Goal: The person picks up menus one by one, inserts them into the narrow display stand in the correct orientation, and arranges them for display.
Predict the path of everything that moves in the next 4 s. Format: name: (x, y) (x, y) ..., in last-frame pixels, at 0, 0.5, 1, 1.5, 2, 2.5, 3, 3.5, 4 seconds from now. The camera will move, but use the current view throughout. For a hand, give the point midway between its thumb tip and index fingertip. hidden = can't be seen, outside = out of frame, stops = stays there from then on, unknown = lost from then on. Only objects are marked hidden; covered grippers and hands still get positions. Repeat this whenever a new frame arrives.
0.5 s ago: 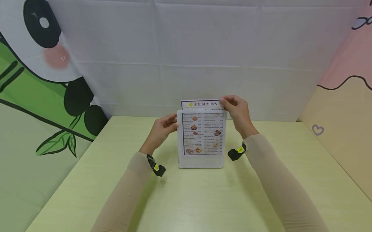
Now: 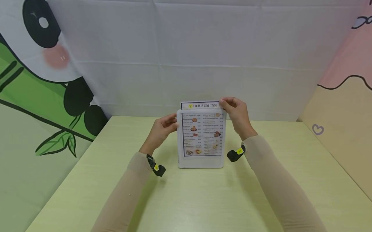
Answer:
dim sum menu sheet: (202, 130) (202, 131) (201, 132) (201, 134) (201, 136) stops

